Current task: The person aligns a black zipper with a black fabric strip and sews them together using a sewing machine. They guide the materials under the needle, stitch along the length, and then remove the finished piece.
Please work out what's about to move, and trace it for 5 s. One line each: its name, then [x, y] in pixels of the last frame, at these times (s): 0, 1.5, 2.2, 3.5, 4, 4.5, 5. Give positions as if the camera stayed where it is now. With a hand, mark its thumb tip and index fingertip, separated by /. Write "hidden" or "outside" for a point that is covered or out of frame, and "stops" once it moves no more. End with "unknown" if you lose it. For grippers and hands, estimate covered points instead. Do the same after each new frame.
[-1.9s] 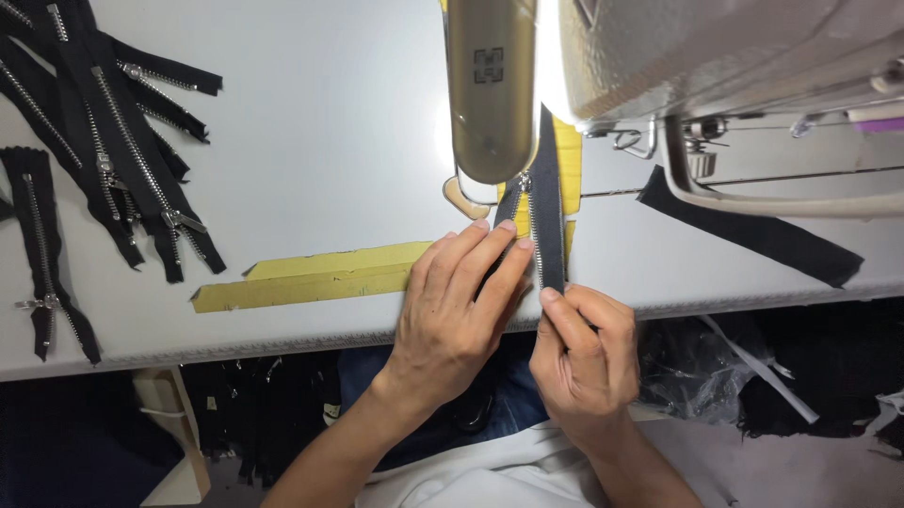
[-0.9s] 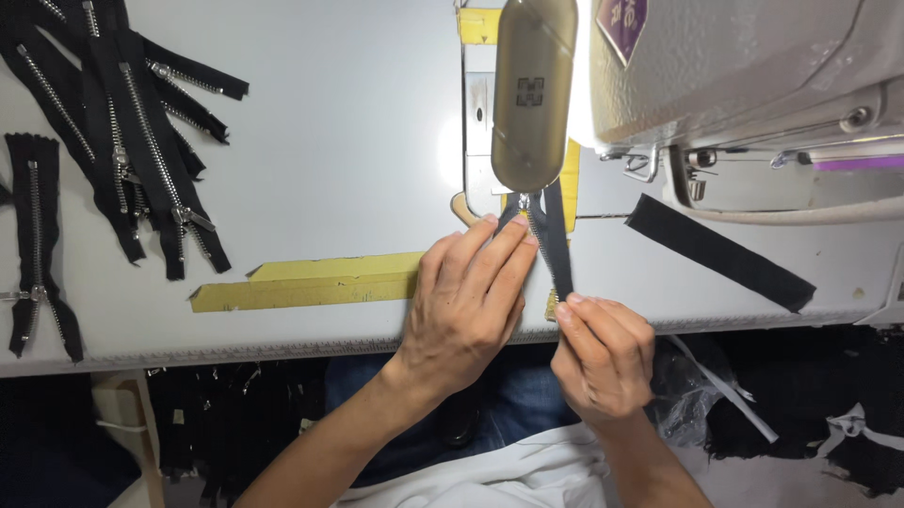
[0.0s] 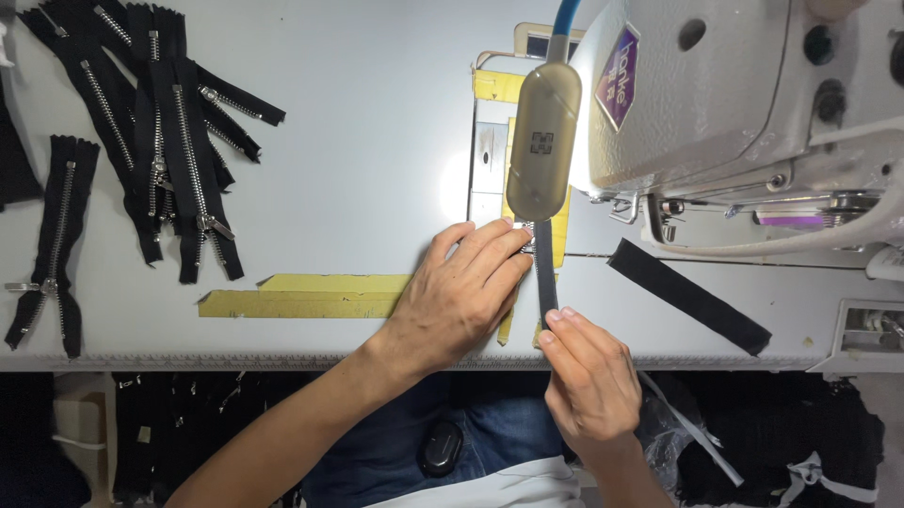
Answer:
left hand: [519, 273]/[527, 259] [510, 221]/[530, 209] [529, 217]/[520, 211] [514, 220]/[535, 198] [545, 289]/[548, 257] [526, 284]/[542, 271] [518, 299]/[540, 274]
right hand: [565, 350]/[543, 337] [553, 350]/[530, 342] [556, 361]/[527, 338] [548, 351]/[524, 337] [550, 363]/[524, 339] [560, 373]/[529, 338] [574, 258]/[571, 237]

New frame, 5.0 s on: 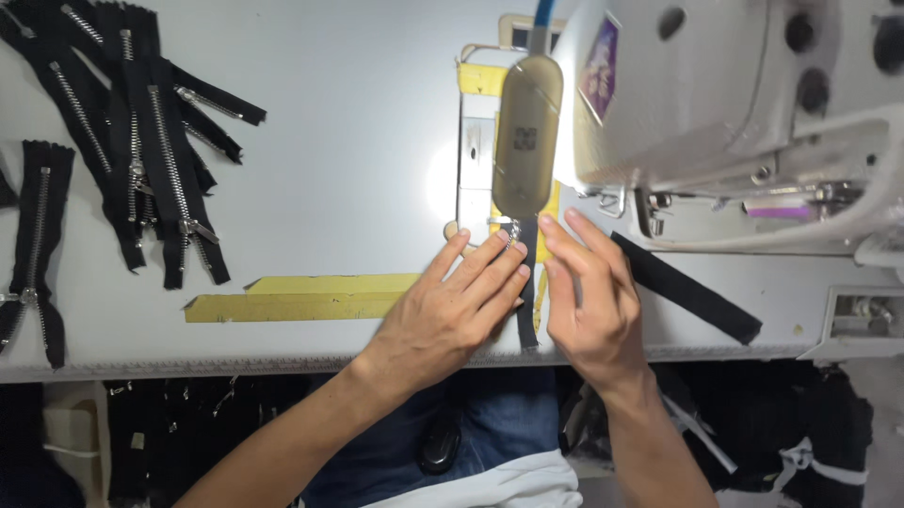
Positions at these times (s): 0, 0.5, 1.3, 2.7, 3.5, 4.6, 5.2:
left hand: [503, 296]/[525, 270] [501, 216]/[517, 187] [507, 220]/[519, 190] [507, 226]/[507, 203] [502, 324]/[527, 303] [538, 249]/[537, 206] [525, 243]/[525, 209]
right hand: [558, 253]/[554, 232] [527, 230]/[542, 215] [521, 245]/[530, 225] [499, 365]/[515, 336] [497, 382]/[507, 360] [490, 389]/[503, 364] [525, 383]/[539, 352]

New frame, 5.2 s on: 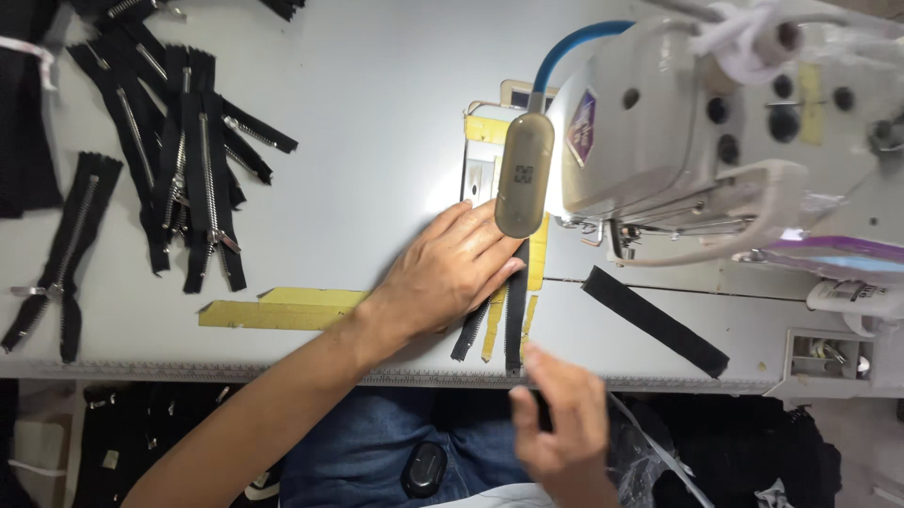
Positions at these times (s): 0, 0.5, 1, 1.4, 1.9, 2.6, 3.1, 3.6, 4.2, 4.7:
black metal-toothed zipper with black fabric strip: [518, 268] [510, 263] [507, 263] [510, 259] [514, 259] [514, 254] [515, 257] [515, 258] [515, 253] [516, 240]
left hand: [521, 264]/[521, 235] [506, 242]/[515, 216] [507, 244]/[513, 210] [507, 242]/[514, 206] [513, 242]/[519, 214] [506, 242]/[510, 212] [511, 244]/[508, 224] [509, 248]/[506, 235] [511, 239]/[504, 228] [504, 225]/[510, 201]
right hand: [516, 392]/[529, 363] [523, 246]/[523, 230] [521, 245]/[519, 230] [525, 243]/[522, 229] [530, 245]/[530, 229] [531, 245]/[528, 229] [531, 252]/[531, 234] [528, 270]/[524, 244] [530, 271]/[520, 234] [530, 265]/[524, 215]

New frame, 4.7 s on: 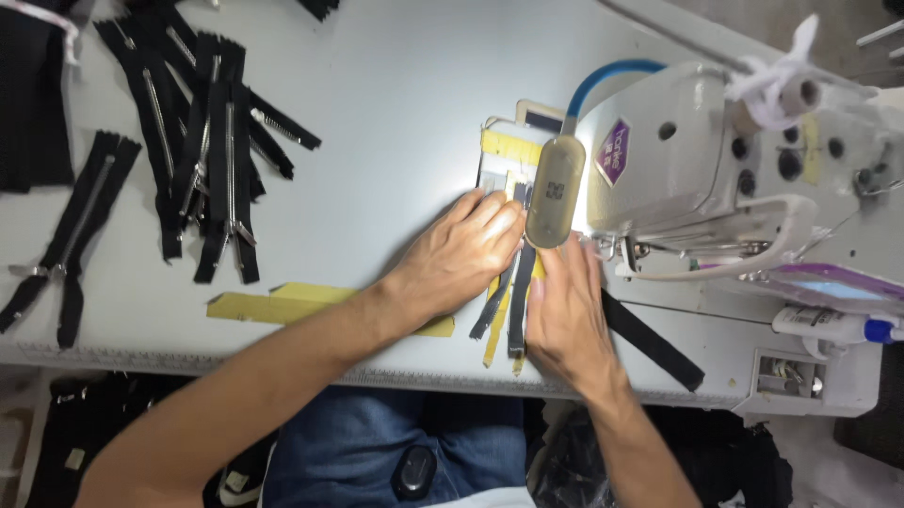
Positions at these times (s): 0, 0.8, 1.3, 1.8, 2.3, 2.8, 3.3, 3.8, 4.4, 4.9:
black metal-toothed zipper with black fabric strip: [525, 254] [519, 259] [517, 254] [521, 253] [524, 265] [517, 263] [515, 252] [516, 251] [509, 240] [510, 235]
left hand: [515, 239]/[521, 217] [511, 231]/[508, 220] [514, 230]/[504, 225] [512, 240]/[516, 234] [504, 244]/[493, 250] [501, 240]/[507, 240] [504, 230]/[519, 210] [508, 222]/[503, 210] [501, 204]/[506, 198] [499, 212]/[515, 203]
right hand: [537, 278]/[535, 231] [519, 268]/[532, 244] [515, 273]/[530, 242] [537, 270]/[539, 234] [532, 273]/[538, 244] [528, 272]/[535, 251] [533, 269]/[542, 235] [521, 272]/[529, 253] [522, 280]/[530, 248] [522, 282]/[534, 250]

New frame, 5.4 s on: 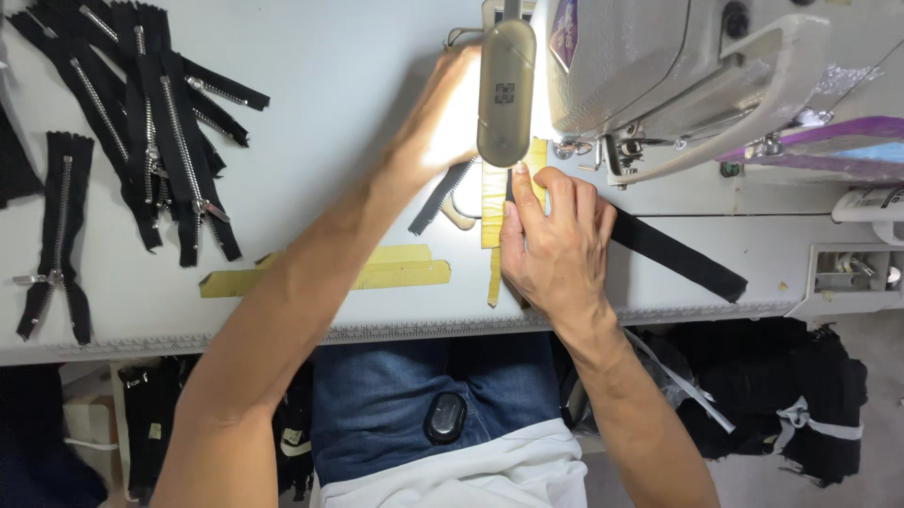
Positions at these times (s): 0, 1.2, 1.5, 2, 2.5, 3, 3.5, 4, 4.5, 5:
black metal-toothed zipper with black fabric strip: [477, 155] [504, 131] [498, 129] [511, 174] [512, 180] [512, 176] [508, 174] [506, 174] [509, 185] [503, 182]
left hand: [514, 86]/[496, 97] [506, 73]/[502, 83] [472, 105]/[463, 107] [478, 138]/[467, 148] [465, 143]/[460, 162] [467, 146]/[467, 160] [473, 140]/[463, 148] [493, 180]/[473, 140] [466, 144]/[474, 140] [472, 175]/[496, 160]
right hand: [511, 208]/[518, 170] [502, 214]/[504, 171] [504, 213]/[508, 171] [514, 217]/[524, 173] [511, 207]/[519, 166] [508, 207]/[521, 162] [507, 208]/[516, 163] [506, 208]/[515, 168] [508, 202]/[520, 172] [542, 234]/[539, 208]

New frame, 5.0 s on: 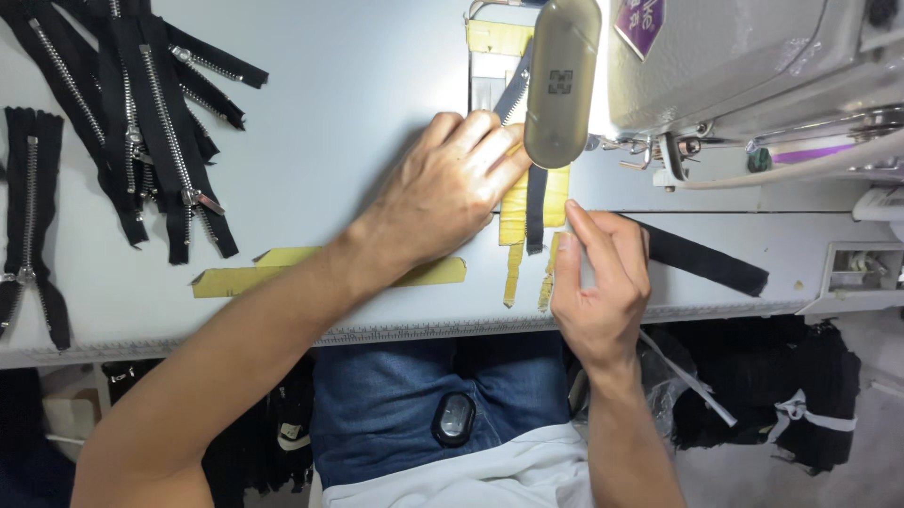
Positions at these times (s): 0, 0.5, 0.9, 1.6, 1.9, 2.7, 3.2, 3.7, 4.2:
black metal-toothed zipper with black fabric strip: [534, 175] [544, 178] [554, 147] [551, 161] [557, 155] [551, 167] [545, 159] [533, 184] [520, 117]
left hand: [500, 167]/[527, 150] [524, 234]/[544, 207] [530, 233]/[553, 206] [540, 198]/[532, 190] [554, 192]/[552, 200] [551, 208]/[547, 218] [539, 211]/[539, 219] [520, 254]/[521, 243] [494, 203]/[520, 181]
right hand: [574, 234]/[573, 205] [539, 256]/[538, 233] [567, 219]/[581, 170] [541, 220]/[551, 215] [555, 231]/[570, 214] [557, 235]/[579, 214] [552, 221]/[577, 192] [540, 230]/[550, 218] [526, 249]/[520, 236]

